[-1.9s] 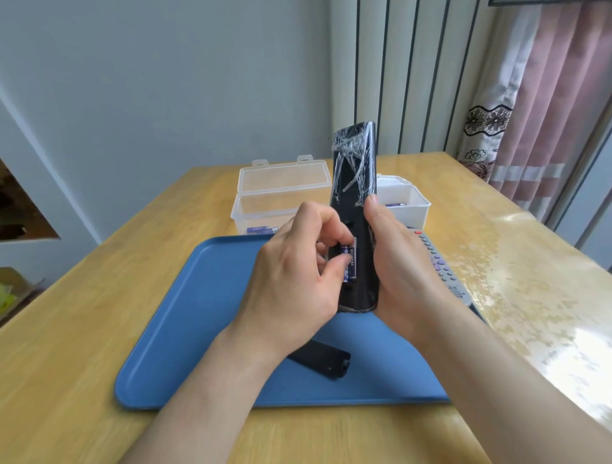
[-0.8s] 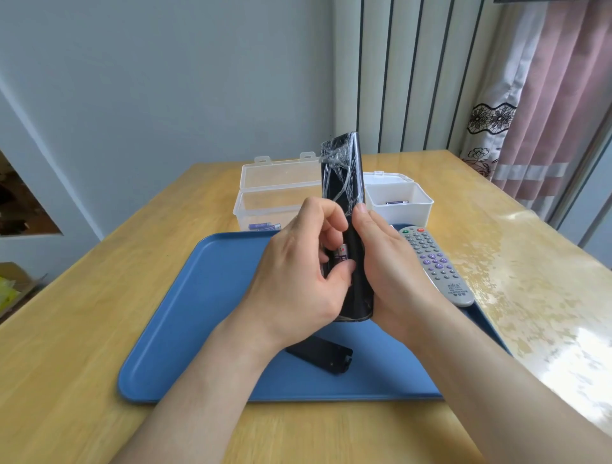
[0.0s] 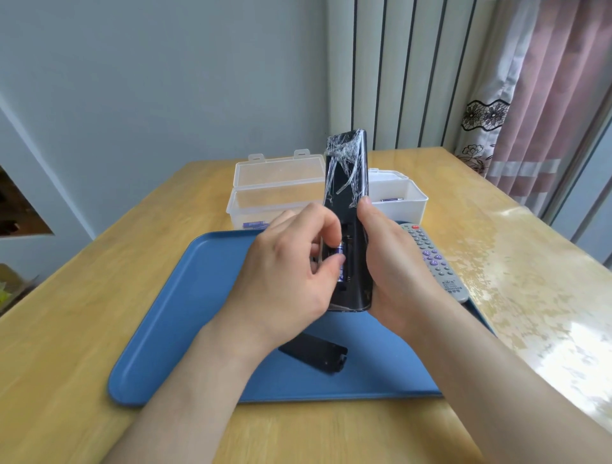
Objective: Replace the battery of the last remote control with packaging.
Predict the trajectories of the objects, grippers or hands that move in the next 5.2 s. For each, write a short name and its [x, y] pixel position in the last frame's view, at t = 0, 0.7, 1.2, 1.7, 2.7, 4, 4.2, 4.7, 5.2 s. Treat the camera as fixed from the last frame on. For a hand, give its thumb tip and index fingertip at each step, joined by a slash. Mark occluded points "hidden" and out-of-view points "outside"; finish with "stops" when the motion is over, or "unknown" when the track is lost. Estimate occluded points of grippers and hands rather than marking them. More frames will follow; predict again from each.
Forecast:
black remote in plastic wrap: [347, 218] [352, 212] [351, 211] [344, 212] [344, 200] [346, 170] [346, 171] [308, 223] [319, 257]
purple AAA battery: [340, 263] [342, 262] [343, 261] [344, 260] [347, 257] [338, 247] [341, 248] [341, 226] [342, 200]
left hand: [336, 256]/[334, 243] [335, 252]/[336, 233] [336, 249]/[335, 230] [335, 246]/[334, 234] [339, 234]/[342, 238] [335, 225]/[335, 204] [336, 228]/[335, 208] [337, 236]/[321, 188] [341, 220]/[343, 212]
right hand: [359, 199]/[324, 218] [362, 192]/[332, 215] [364, 190]/[336, 212] [353, 196]/[335, 223] [361, 181]/[325, 210] [330, 233]/[310, 238] [335, 235]/[316, 239] [334, 235]/[327, 210] [339, 192]/[329, 181]

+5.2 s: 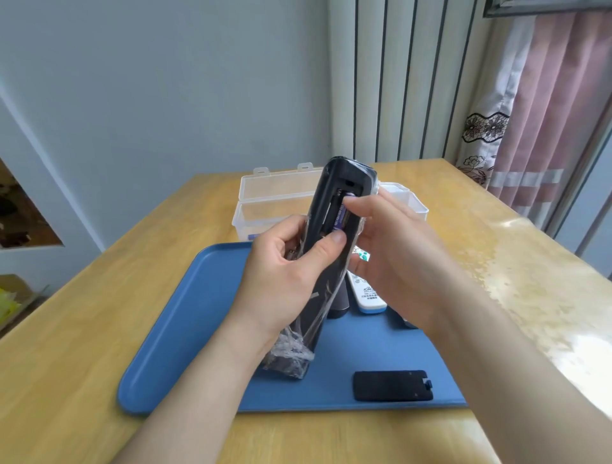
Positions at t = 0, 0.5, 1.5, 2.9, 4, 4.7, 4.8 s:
black remote in plastic wrap: [321, 268] [328, 265] [314, 240] [326, 332] stops
purple AAA battery: hidden hidden hidden hidden [261, 218] [269, 177] [281, 192]
left hand: [342, 233]/[344, 226] [355, 233]/[348, 236] [330, 221]/[314, 197] [349, 176]/[372, 174] [276, 204]/[271, 220] [282, 174]/[290, 195] [293, 191]/[290, 221]
right hand: [340, 206]/[330, 196] [356, 204]/[348, 206] [316, 222]/[300, 220] [397, 181]/[379, 180] [271, 219]/[270, 220] [275, 167]/[276, 173] [285, 185]/[285, 187]

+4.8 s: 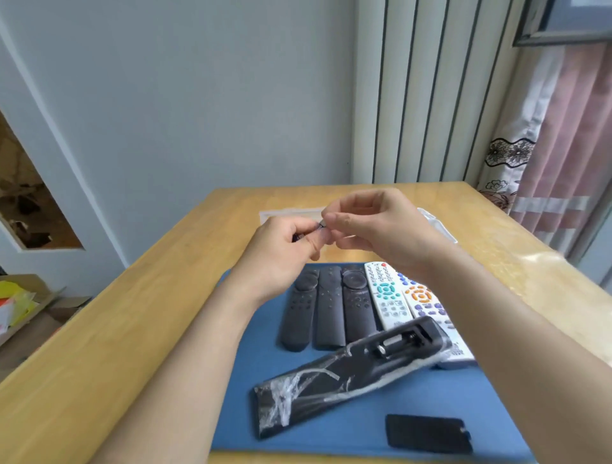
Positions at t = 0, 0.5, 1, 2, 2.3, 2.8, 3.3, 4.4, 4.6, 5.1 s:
black remote in plastic wrap: [350, 373] [344, 375] [366, 241] [356, 260] [350, 257] [359, 258] [366, 259] [360, 274] [355, 275] [416, 204]
purple AAA battery: [318, 227] [331, 295] [321, 277] [367, 295] [372, 299] hidden hidden [372, 299] [390, 275] [426, 227]
purple AAA battery: hidden hidden [274, 275] [325, 301] [325, 304] [337, 300] [349, 298] [332, 302] [329, 303] hidden
left hand: [329, 225]/[327, 257] [334, 289]/[350, 290] [315, 259]/[314, 253] [372, 287]/[362, 274] [378, 287]/[373, 263] [380, 286]/[371, 264] [382, 297]/[380, 273] [351, 273]/[361, 258] [377, 295]/[374, 277] [380, 243]/[405, 239]
right hand: [323, 220]/[322, 221] [392, 386]/[340, 316] [366, 286]/[382, 262] [382, 266]/[351, 274] [383, 265]/[350, 269] [393, 259]/[352, 258] [384, 269]/[363, 275] [367, 289]/[350, 275] [358, 301]/[342, 280] [425, 207]/[409, 211]

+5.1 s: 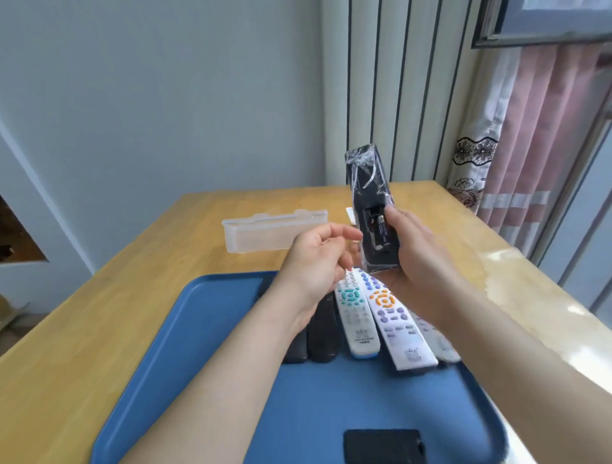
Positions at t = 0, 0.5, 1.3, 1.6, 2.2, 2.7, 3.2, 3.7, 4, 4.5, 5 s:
black remote in plastic wrap: [373, 207] [357, 190] [344, 225] [337, 233] [334, 230] [336, 235] [331, 240] [316, 234] [311, 243] [370, 233] [356, 244]
black battery cover: [384, 448] [384, 448] [384, 448] [384, 448] [384, 448] [384, 448] [384, 448] [384, 448] [384, 448] [384, 448] [330, 283]
purple AAA battery: [382, 230] [372, 238] [353, 252] [348, 268] [342, 266] [341, 269] [338, 277] [325, 277] [317, 271] [385, 267] [372, 281]
purple AAA battery: hidden hidden [309, 259] [311, 266] [297, 279] [313, 285] [327, 290] [316, 279] [308, 273] [377, 269] [364, 284]
left hand: [338, 247]/[361, 242] [357, 214]/[369, 222] [317, 260]/[301, 245] [311, 259]/[302, 250] [302, 249]/[307, 243] [325, 298]/[340, 290] [332, 298]/[334, 282] [321, 297]/[310, 274] [310, 292]/[301, 265] [395, 417]/[381, 379] [342, 290]/[340, 243]
right hand: [380, 209]/[367, 214] [375, 210]/[369, 189] [320, 268]/[324, 236] [332, 248]/[322, 243] [350, 235]/[320, 240] [345, 245]/[326, 244] [341, 249]/[320, 249] [323, 256]/[304, 249] [304, 275]/[295, 251] [373, 263]/[361, 243] [384, 246]/[345, 258]

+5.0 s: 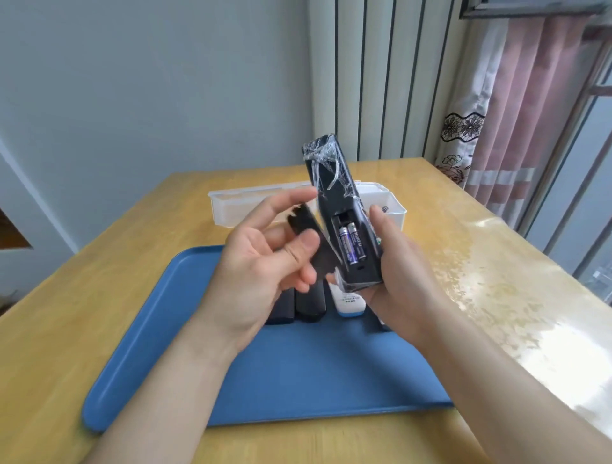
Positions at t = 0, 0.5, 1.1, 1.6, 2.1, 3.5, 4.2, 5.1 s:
black remote in plastic wrap: [341, 210] [323, 217] [328, 208] [267, 233] [192, 299] [219, 276] stops
black battery cover: [312, 235] [325, 249] [341, 245] hidden hidden hidden hidden hidden
clear plastic box with hinged lid: [256, 202] [256, 202] [256, 202] [256, 202] [256, 202] [253, 204] [257, 215] [258, 215]
small white box with hinged lid: [382, 206] [382, 206] [382, 206] [382, 206] [382, 206] [382, 206] [382, 206] [370, 213]
left hand: [325, 244]/[322, 198] [331, 246]/[330, 201] [335, 242]/[329, 214] [256, 215]/[261, 203] [180, 277]/[190, 266] [217, 221]/[222, 197] [239, 211]/[235, 209] [341, 183]/[347, 176]
right hand: [367, 206]/[329, 220] [353, 209]/[311, 225] [348, 218]/[326, 213] [259, 292]/[243, 259] [270, 321]/[253, 285] [298, 154]/[296, 178] [269, 213]/[290, 191] [391, 193]/[387, 193]

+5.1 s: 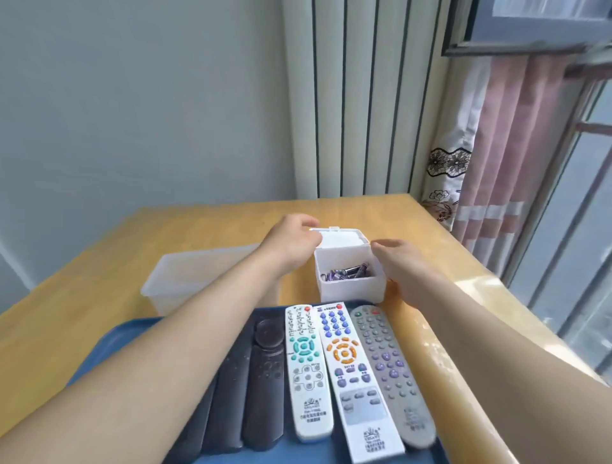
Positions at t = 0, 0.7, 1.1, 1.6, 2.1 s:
left hand: [314, 238]/[322, 228] [357, 268]/[358, 265] [277, 325]/[287, 310] [227, 398]/[222, 340] [255, 437]/[255, 355]
right hand: [372, 247]/[369, 244] [353, 255]/[362, 241] [352, 287]/[360, 255] [300, 390]/[319, 349] [304, 393]/[303, 351]

